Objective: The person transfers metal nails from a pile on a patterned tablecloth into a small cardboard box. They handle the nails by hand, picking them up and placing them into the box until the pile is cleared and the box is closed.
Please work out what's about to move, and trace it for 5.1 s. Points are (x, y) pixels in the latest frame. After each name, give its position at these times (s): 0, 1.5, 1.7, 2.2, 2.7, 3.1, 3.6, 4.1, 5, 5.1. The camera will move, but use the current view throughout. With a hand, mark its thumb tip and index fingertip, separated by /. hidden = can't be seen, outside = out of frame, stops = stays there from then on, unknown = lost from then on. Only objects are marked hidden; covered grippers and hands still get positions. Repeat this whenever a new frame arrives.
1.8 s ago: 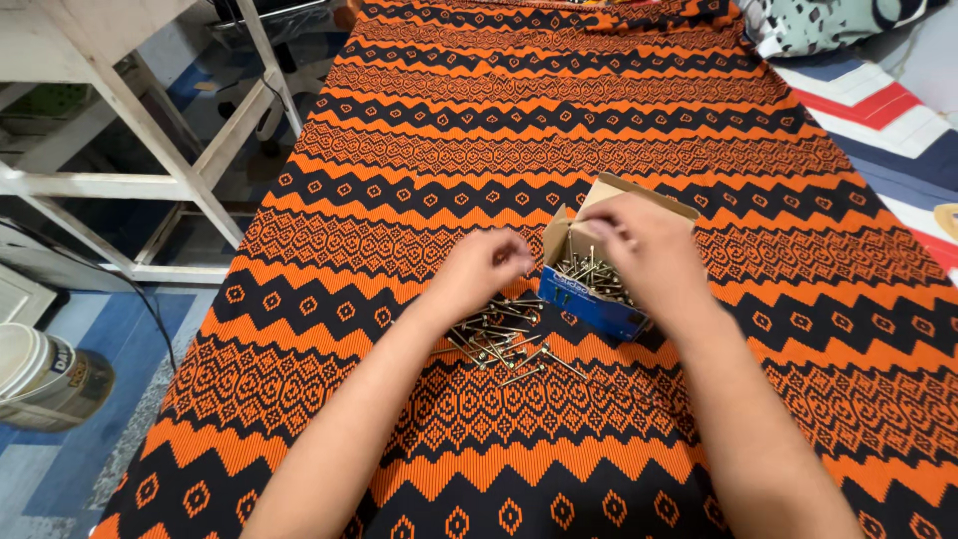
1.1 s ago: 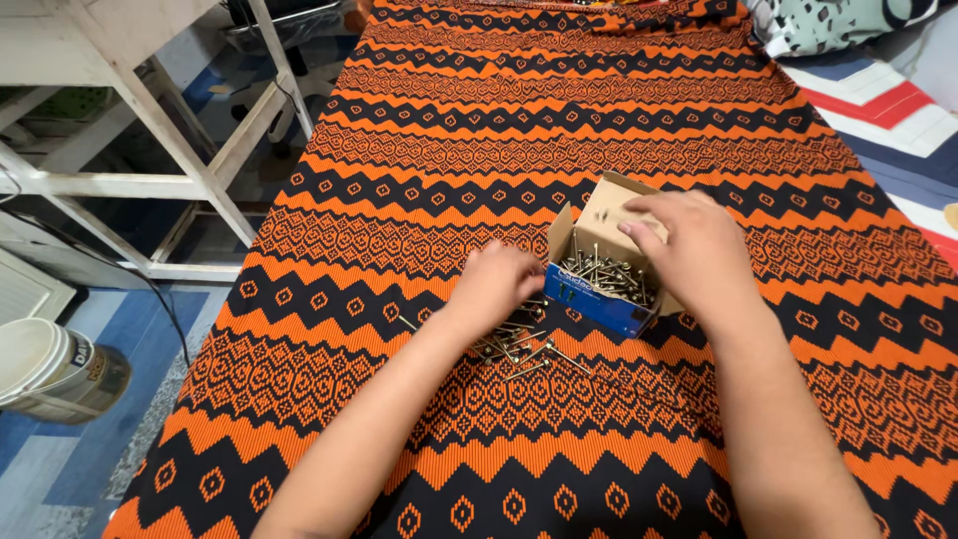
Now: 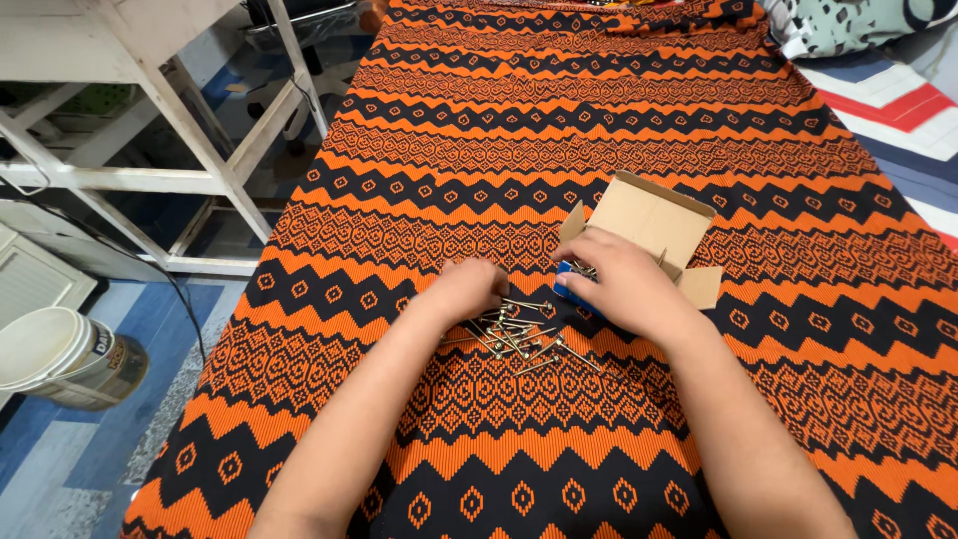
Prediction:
left hand: (493, 304)/(498, 296) (479, 299)/(480, 294) (521, 274)/(518, 262) (482, 298)/(478, 295) (498, 307)/(503, 295) (523, 261)/(519, 255) (514, 308)/(508, 304) (498, 304)/(495, 301) (469, 296)/(462, 294) (477, 279)/(471, 278)
right hand: (561, 281)/(561, 257) (604, 243)/(611, 221) (549, 276)/(546, 247) (613, 241)/(612, 219) (624, 221)/(630, 206) (543, 277)/(539, 247) (579, 254)/(578, 229) (615, 224)/(623, 210) (591, 249)/(589, 233) (563, 264)/(560, 248)

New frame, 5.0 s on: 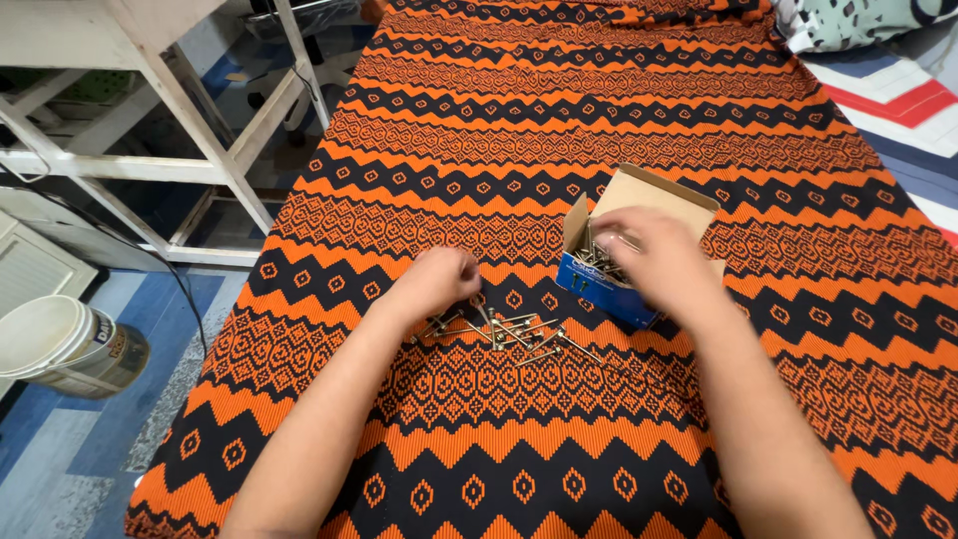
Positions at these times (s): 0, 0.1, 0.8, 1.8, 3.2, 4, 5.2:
left hand: (477, 288)/(469, 285) (485, 271)/(478, 269) (501, 301)/(501, 291) (504, 254)/(500, 251) (497, 308)/(482, 306) (531, 284)/(523, 278) (432, 334)/(427, 318)
right hand: (600, 241)/(599, 225) (572, 256)/(570, 240) (548, 267)/(543, 251) (557, 268)/(556, 248) (598, 223)/(602, 193) (543, 287)/(539, 272) (628, 238)/(630, 212)

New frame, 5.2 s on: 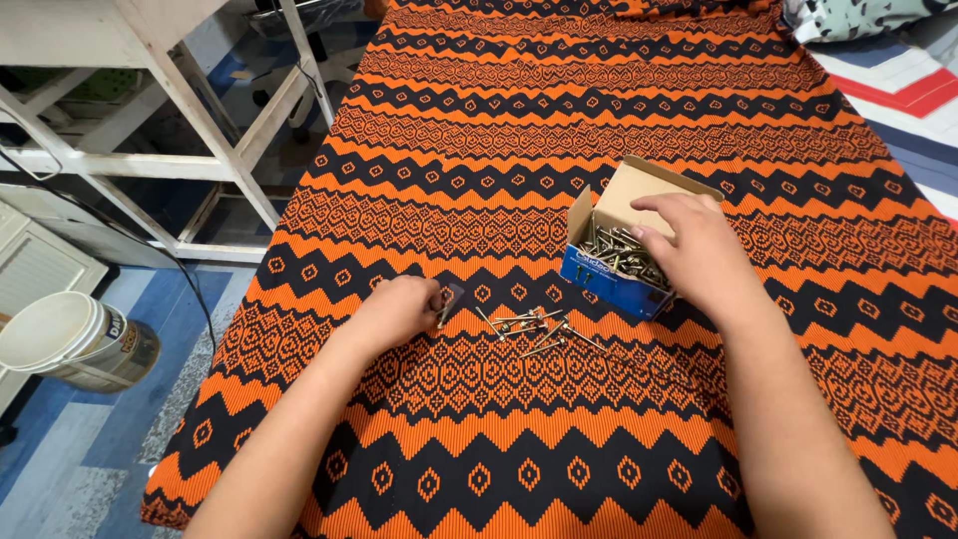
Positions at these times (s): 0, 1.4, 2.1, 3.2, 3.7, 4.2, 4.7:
blue cardboard nail box: (627, 255) (609, 243) (595, 248) stops
left hand: (437, 327)/(431, 312) (538, 228)/(533, 244) (515, 235)/(507, 247) (475, 307)/(482, 300) (481, 268)/(486, 260) (559, 245)/(562, 233) (514, 305)/(511, 304)
right hand: (632, 229)/(634, 202) (674, 221)/(672, 221) (676, 199)/(678, 196) (591, 245)/(588, 229) (643, 213)/(635, 202) (623, 234)/(623, 210) (639, 225)/(635, 205)

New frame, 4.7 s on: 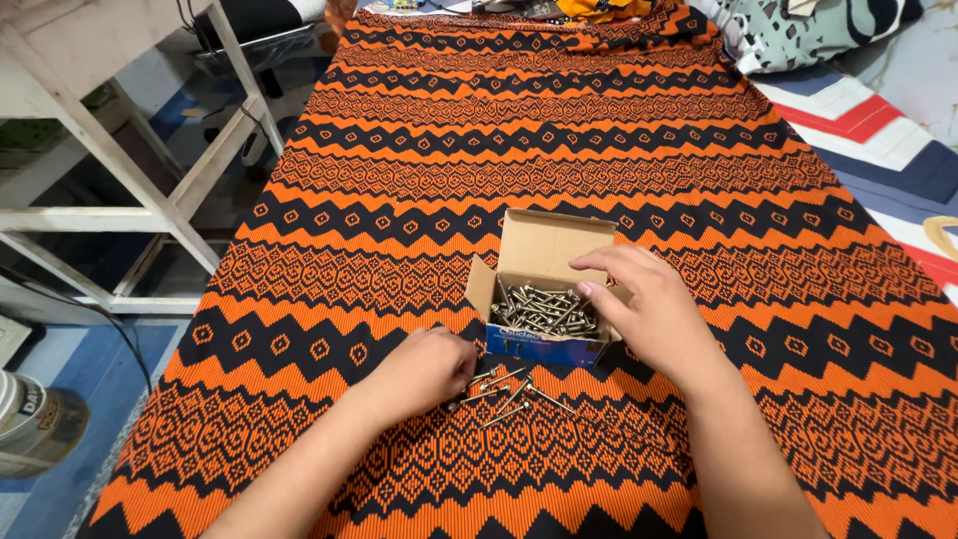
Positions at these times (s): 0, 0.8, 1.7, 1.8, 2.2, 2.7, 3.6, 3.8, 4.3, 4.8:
blue cardboard nail box: (548, 302) (548, 302) (548, 302) (548, 302) (548, 302) (548, 302) (548, 298) (547, 286) (532, 267) (532, 267)
left hand: (463, 373)/(460, 372) (513, 328)/(505, 309) (501, 379)/(498, 369) (499, 390)/(494, 379) (514, 357)/(505, 338) (518, 345)/(523, 328) (503, 332)/(502, 323) (502, 303)/(502, 298) (498, 325)/(481, 310) (511, 308)/(493, 305)
right hand: (582, 288)/(578, 266) (566, 304)/(567, 288) (532, 374)/(527, 353) (532, 382)/(531, 367) (532, 349)/(527, 333) (536, 348)/(536, 329) (557, 360)/(558, 331) (558, 328)/(555, 309) (542, 341)/(539, 322) (541, 383)/(537, 374)

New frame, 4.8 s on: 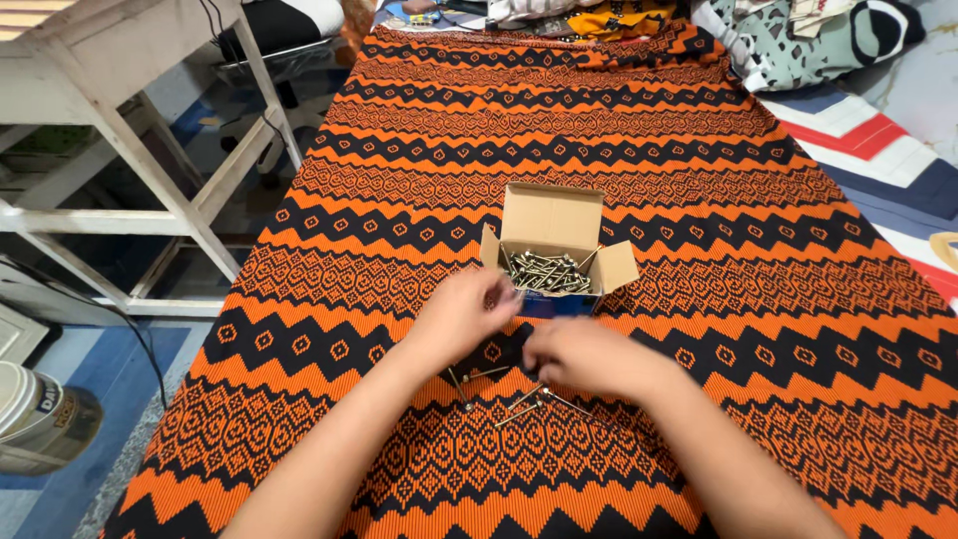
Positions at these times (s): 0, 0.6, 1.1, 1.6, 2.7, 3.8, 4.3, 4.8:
long metal nail: (519, 415) (519, 415) (519, 415) (519, 415) (525, 322) hidden hidden hidden
long metal nail: (486, 373) (486, 373) (489, 365) (511, 298) hidden hidden hidden hidden
long metal nail: (525, 397) (563, 208) (561, 267) hidden hidden hidden hidden hidden
left hand: (519, 304)/(501, 300) (470, 380)/(462, 369) (472, 364)/(467, 365) (510, 309)/(500, 300) (517, 336)/(508, 332) (546, 278)/(543, 261) (537, 353)/(537, 343) (516, 395)/(514, 390)
right hand: (545, 376)/(541, 367) (581, 230)/(590, 223) (550, 270)/(558, 255) (529, 303)/(523, 284) (523, 345)/(517, 323) (553, 284)/(556, 268) (565, 283)/(562, 273) (511, 352)/(508, 345)

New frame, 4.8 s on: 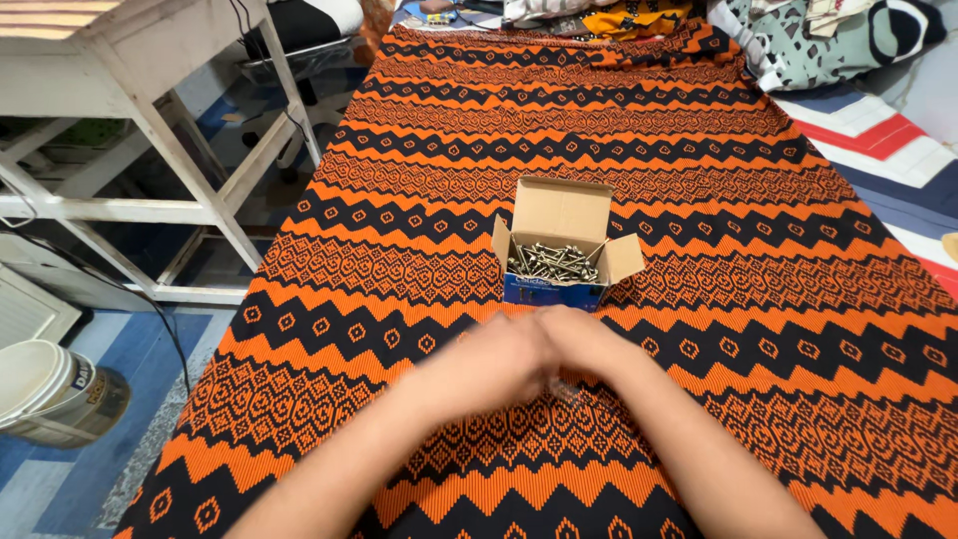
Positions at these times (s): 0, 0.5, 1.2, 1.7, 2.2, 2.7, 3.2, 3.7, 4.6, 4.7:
blue cardboard nail box: (557, 255) (557, 255) (587, 259) (539, 261) (542, 268) (555, 275) (557, 286) stops
long metal nail: (566, 392) (638, 173) hidden hidden hidden hidden hidden hidden hidden hidden
left hand: (532, 382)/(530, 377) (502, 251)/(487, 202) (515, 256)/(525, 249) (483, 250)/(505, 238) (497, 258)/(485, 228) (492, 253)/(501, 254) (581, 366)/(590, 356) (531, 302)/(520, 291) (505, 272)/(493, 247) (508, 275)/(500, 251)
right hand: (526, 342)/(523, 335) (642, 213)/(656, 203) (638, 246)/(623, 239) (613, 258)/(606, 232) (595, 270)/(593, 238) (626, 263)/(610, 256) (616, 272)/(605, 256) (566, 295)/(564, 279) (620, 274)/(626, 256) (608, 276)/(609, 262)

